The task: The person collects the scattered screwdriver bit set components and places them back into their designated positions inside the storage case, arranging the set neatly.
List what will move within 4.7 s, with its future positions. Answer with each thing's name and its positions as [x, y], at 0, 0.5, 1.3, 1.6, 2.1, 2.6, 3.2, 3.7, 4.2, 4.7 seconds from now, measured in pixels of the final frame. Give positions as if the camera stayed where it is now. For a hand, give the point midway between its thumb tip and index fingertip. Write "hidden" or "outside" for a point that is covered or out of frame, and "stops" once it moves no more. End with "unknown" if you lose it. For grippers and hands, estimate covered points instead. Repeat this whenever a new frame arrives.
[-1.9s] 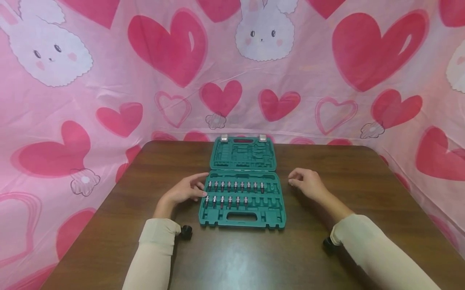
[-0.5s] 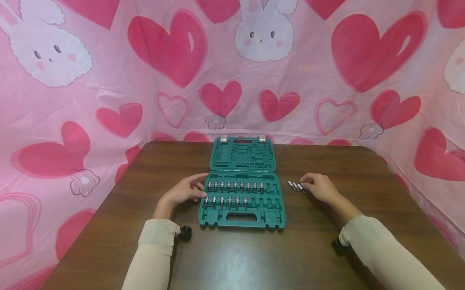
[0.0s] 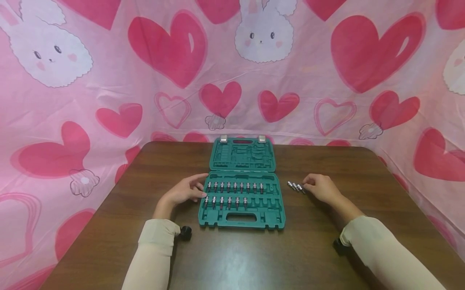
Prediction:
silver screwdriver bit socket: [305, 187] [307, 186] [299, 179] [293, 179] [285, 180] [276, 182] [264, 188] [257, 191] [253, 194] [252, 197]
right hand: [306, 186] [308, 187] [299, 182] [293, 181] [284, 181] [276, 183] [264, 189] [256, 192] [253, 196] [251, 199]

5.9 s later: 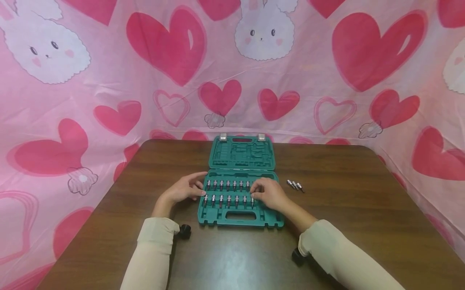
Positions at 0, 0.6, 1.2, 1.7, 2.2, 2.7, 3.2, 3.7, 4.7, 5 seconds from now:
right hand: [251, 196] [260, 189] [272, 189] [283, 188] [290, 189] [296, 190] [300, 188] [300, 187] [300, 185] [296, 184]

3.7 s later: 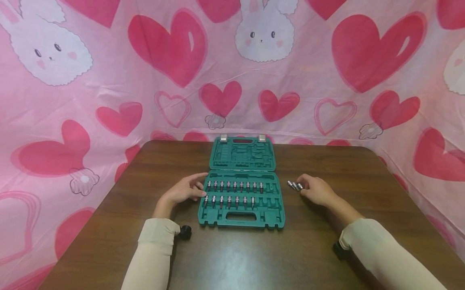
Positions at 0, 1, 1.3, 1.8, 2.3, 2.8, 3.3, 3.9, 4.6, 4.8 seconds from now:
silver screwdriver bit socket: [301, 187] [299, 185] [296, 184] [288, 184] [281, 187] [277, 188] [270, 189] [263, 192] [260, 197] [261, 199]
right hand: [300, 188] [300, 186] [296, 185] [288, 185] [281, 189] [277, 189] [270, 191] [263, 194] [259, 200] [260, 199]

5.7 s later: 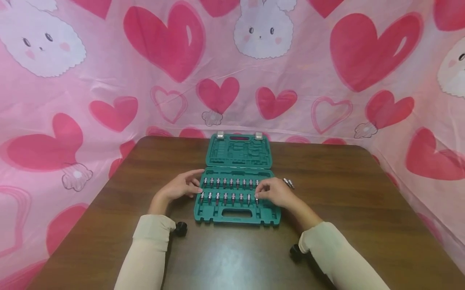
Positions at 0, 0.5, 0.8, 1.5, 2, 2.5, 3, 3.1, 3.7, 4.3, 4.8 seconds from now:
right hand: [256, 197] [256, 196] [256, 196] [256, 194] [270, 183] [282, 179] [289, 180] [290, 181] [291, 182] [291, 184] [296, 185]

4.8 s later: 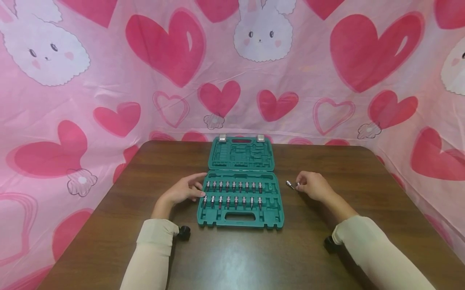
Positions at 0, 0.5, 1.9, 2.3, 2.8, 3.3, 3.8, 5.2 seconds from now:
silver screwdriver bit socket: [297, 184] [292, 182] [273, 182] [269, 184] stops
right hand: [299, 187] [292, 184] [272, 184] [269, 186] [266, 186] [267, 184] [269, 181] [286, 184]

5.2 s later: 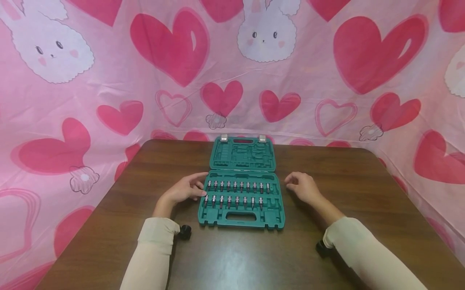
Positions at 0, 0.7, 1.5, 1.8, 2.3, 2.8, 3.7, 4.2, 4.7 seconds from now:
silver screwdriver bit socket: hidden [292, 183] [295, 183] [293, 183] [287, 183] [281, 185] [270, 191] [269, 193] [268, 196]
right hand: [288, 185] [292, 183] [295, 185] [294, 185] [287, 185] [281, 188] [270, 194] [268, 196] [267, 199]

